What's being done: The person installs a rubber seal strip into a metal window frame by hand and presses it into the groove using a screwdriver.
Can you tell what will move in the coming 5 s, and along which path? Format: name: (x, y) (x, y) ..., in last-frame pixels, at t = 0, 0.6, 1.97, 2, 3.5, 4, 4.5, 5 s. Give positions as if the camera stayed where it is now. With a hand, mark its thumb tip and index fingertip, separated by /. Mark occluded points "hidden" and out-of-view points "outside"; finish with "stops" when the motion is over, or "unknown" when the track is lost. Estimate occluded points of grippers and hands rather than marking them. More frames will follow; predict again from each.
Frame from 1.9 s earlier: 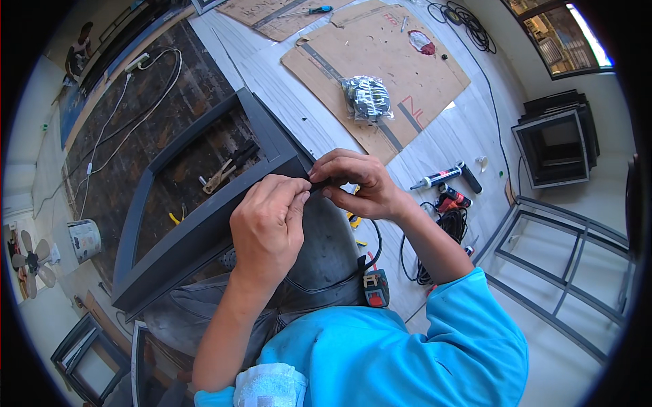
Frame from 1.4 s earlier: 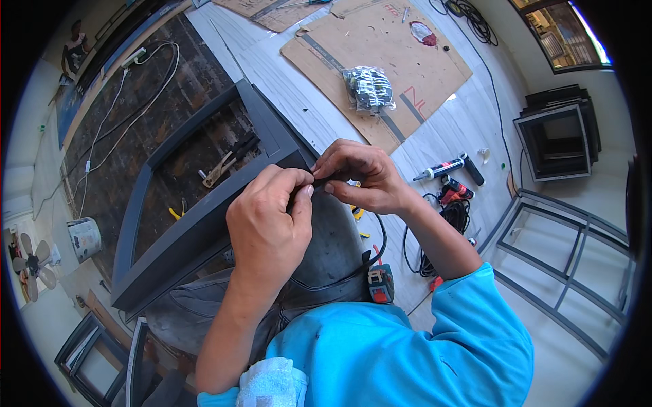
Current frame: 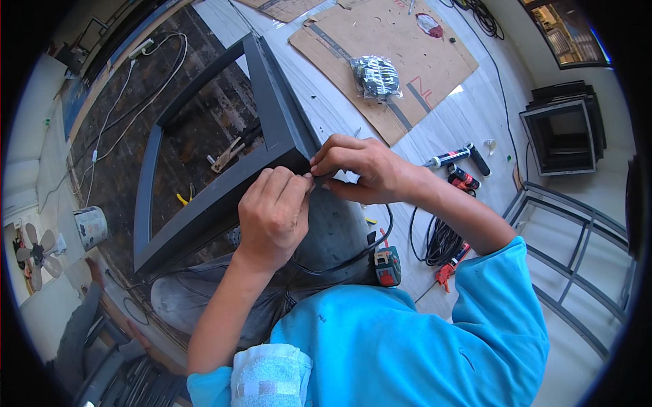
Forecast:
dark gray metal window frame: (214, 195) (213, 194) (168, 245) (163, 250) (119, 298) (121, 294) (130, 307) (135, 308)
black rubber seal strip: (371, 247) (363, 248) (260, 279) (253, 281) (239, 319) (248, 304) (260, 317) (261, 321)
large blue and black flathead screwdriver: hidden hidden hidden hidden hidden (347, 137) (439, 178) hidden
left hand: (301, 186)/(303, 186) (300, 193)/(298, 189) (141, 268)/(133, 278) (138, 270)/(131, 280) (192, 258)/(190, 246) (222, 262)/(199, 241) (231, 266)/(210, 262) (233, 268)/(210, 263)
right hand: (330, 184)/(319, 176) (327, 187)/(321, 176) (273, 180)/(256, 162) (266, 185)/(249, 169) (332, 171)/(339, 164) (347, 150)/(347, 133) (571, 207)/(514, 107) unknown

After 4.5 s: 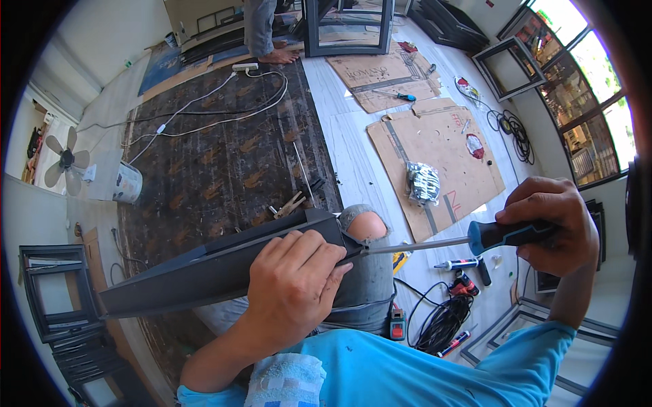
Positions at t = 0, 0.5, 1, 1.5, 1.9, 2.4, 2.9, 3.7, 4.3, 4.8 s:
dark gray metal window frame: (224, 268) (225, 271) (226, 270) (231, 266) (227, 265) (237, 262) (238, 263) (235, 267) (231, 270) (228, 276)
black rubber seal strip: (351, 306) (351, 310) (351, 309) (352, 310) (348, 308) (351, 291) (358, 280) (355, 289) (354, 290) (353, 294)
large blue and black flathead screwdriver: (475, 239) (511, 129) (419, 109) (372, 133) (354, 152) (363, 154) (348, 162) (369, 148) (475, 241) (457, 246)
left hand: (342, 269)/(338, 259) (345, 270)/(336, 260) (337, 274)/(333, 259) (327, 267)/(330, 261) (321, 266)/(328, 261) (323, 275)/(330, 267) (335, 297)/(335, 277) (334, 292)/(331, 276) (345, 290)/(339, 271) (345, 284)/(350, 266)
right hand: (527, 254)/(505, 215) (540, 191)/(511, 131) (400, 149)/(387, 106) (360, 169)/(342, 136) (344, 190)/(326, 156) (355, 191)/(336, 157) (342, 199)/(324, 173) (361, 184)/(342, 152) (515, 247)/(486, 213) (515, 257)/(471, 227)

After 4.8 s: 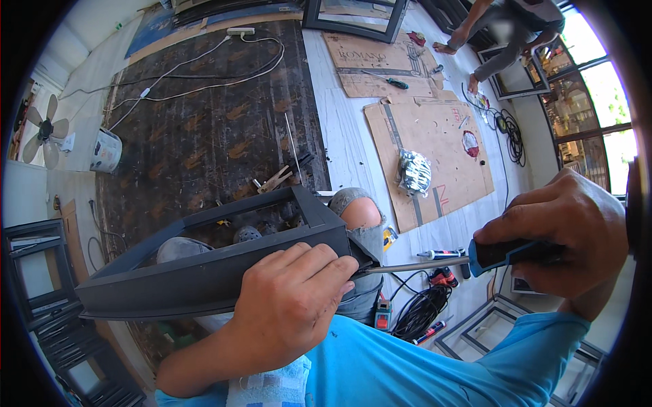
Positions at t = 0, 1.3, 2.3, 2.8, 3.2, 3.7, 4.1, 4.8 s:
dark gray metal window frame: (214, 273) (217, 276) (215, 279) (214, 274) (222, 271) (220, 278) (225, 278) (244, 262)
black rubber seal strip: (354, 297) (358, 306) (357, 306) (358, 306) (355, 303) (353, 306) (360, 313) (343, 310)
large blue and black flathead screwdriver: (473, 259) (479, 252) (488, 235) (404, 226) (378, 257) (382, 264) (407, 234) (346, 251)
left hand: (346, 285)/(353, 267) (349, 284)/(359, 272) (339, 283)/(355, 266) (342, 277)/(354, 266) (337, 278)/(349, 270) (332, 282)/(350, 267) (339, 280)/(352, 260) (318, 271)/(330, 263)
right hand: (527, 280)/(489, 242) (527, 272)/(491, 241) (542, 238)/(510, 210) (400, 270)/(384, 233) (360, 274)/(359, 250) (357, 276)/(360, 256) (382, 255)/(387, 233) (337, 276)/(336, 249)

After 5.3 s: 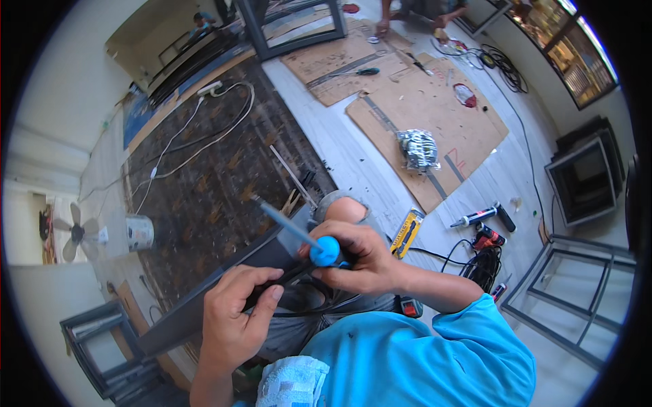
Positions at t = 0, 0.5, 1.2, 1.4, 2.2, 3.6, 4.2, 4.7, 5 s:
dark gray metal window frame: (222, 285) (203, 303) (203, 304) (205, 304) (198, 262) (199, 265) (197, 269) (197, 258) (199, 258)
black rubber seal strip: (311, 311) (314, 320) (309, 321) (309, 319) hidden (285, 304) (252, 305) (257, 296) (256, 296)
large blue and black flathead screwdriver: (322, 249) (327, 250) (320, 255) (321, 257) (361, 155) (244, 188) (228, 207) stops
left hand: (275, 288)/(275, 276) (278, 282)/(284, 271) (295, 284)/(291, 272) (304, 289)/(296, 274) (308, 241)/(290, 232) (200, 221)/(197, 214) (211, 223)/(211, 214) stops
right hand: (318, 273)/(309, 254) (328, 269)/(312, 251) (338, 273)/(314, 258) (339, 276)/(315, 260) (356, 175)/(343, 158) (258, 209)/(251, 189) (245, 222)/(237, 202) (238, 223)/(231, 204) (237, 223)/(231, 204)

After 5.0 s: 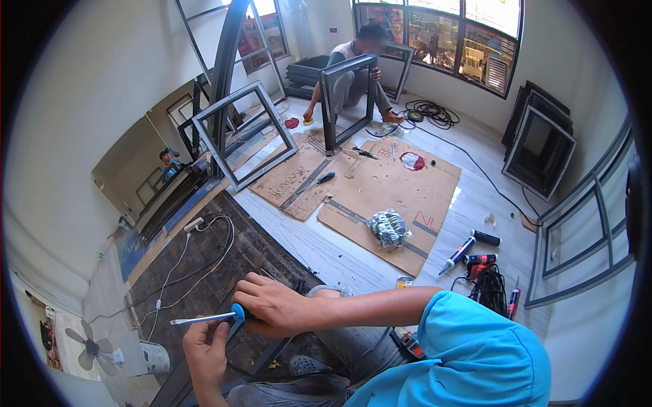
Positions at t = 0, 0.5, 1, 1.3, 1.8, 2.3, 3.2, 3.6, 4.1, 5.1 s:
dark gray metal window frame: (224, 353) (219, 351) (218, 351) (215, 353) (211, 349) (196, 340) (205, 337) (204, 335) (206, 337) (191, 351)
black rubber seal strip: (277, 375) (274, 371) (273, 371) (270, 370) (265, 367) (248, 365) (255, 363) (249, 358) (251, 359) (257, 352)
large blue and black flathead screwdriver: (237, 313) (232, 311) (229, 311) (230, 311) (226, 308) (221, 301) (223, 301) (228, 295) (233, 292) (274, 290)
left hand: (226, 324)/(224, 322) (222, 320)/(219, 317) (221, 320)/(218, 317) (221, 321)/(217, 317) (214, 326)/(200, 325) (211, 347)/(203, 349) (202, 314)/(200, 310) (210, 313)/(210, 310) (216, 309)/(218, 306) (236, 316)/(234, 308)
right hand: (249, 322)/(241, 308) (243, 320)/(237, 304) (241, 320)/(235, 304) (241, 319)/(234, 303) (236, 316)/(230, 300) (230, 310)/(224, 294) (231, 311)/(225, 294) (239, 306)/(232, 290) (241, 307)/(238, 293) (263, 309)/(251, 297)

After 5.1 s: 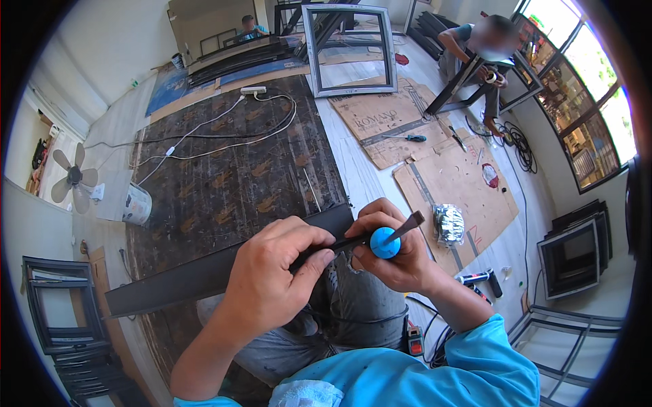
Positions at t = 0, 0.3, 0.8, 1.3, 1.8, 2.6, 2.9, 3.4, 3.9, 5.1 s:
dark gray metal window frame: (224, 271) (223, 269) (225, 269) (224, 267) (218, 266) (214, 262) (212, 262) (208, 262) (304, 272) (219, 275)
black rubber seal strip: (326, 310) (334, 312) (335, 308) (334, 308) (327, 310) (318, 315) (319, 313) (315, 317) (353, 317) (313, 321)
large blue and black flathead screwdriver: (386, 242) (384, 246) (385, 242) (388, 244) (386, 236) (362, 241) (366, 240) (360, 231) (320, 239) (351, 254)
left hand: (324, 254)/(325, 240) (335, 261)/(332, 245) (334, 260)/(332, 245) (332, 256)/(334, 248) (333, 251)/(327, 238) (290, 250)/(304, 242) (314, 255)/(317, 241) (307, 250)/(311, 231) (272, 244)/(278, 239) (308, 274)/(306, 257)
right hand: (355, 255)/(350, 235) (352, 255)/(348, 238) (351, 256)/(347, 241) (352, 252)/(348, 241) (352, 250)/(348, 232) (352, 253)/(335, 231) (350, 257)/(339, 237) (346, 252)/(335, 229) (333, 253)/(336, 239) (339, 275)/(331, 252)

